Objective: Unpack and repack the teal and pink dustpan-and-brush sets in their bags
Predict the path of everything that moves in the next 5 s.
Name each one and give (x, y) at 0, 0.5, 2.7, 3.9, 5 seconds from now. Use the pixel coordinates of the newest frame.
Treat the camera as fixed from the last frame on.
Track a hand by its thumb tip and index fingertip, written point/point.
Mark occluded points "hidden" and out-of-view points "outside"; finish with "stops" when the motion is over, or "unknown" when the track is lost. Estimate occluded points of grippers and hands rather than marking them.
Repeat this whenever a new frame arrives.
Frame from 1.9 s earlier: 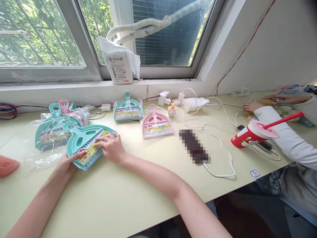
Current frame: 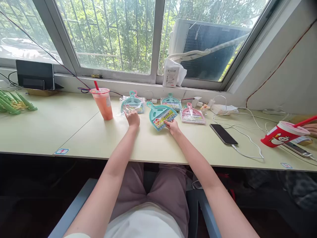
teal dustpan-and-brush set: (162, 116) (159, 119) (155, 119) (162, 113) (165, 113)
clear plastic bag: (131, 110) (135, 104) hidden (157, 99) (163, 100)
left hand: (137, 115)/(140, 112) (138, 111)/(138, 105) unknown
right hand: (163, 121)/(167, 118) (161, 122)/(164, 119) (160, 124)/(162, 119) (163, 118)/(168, 116) (174, 114)/(175, 113)

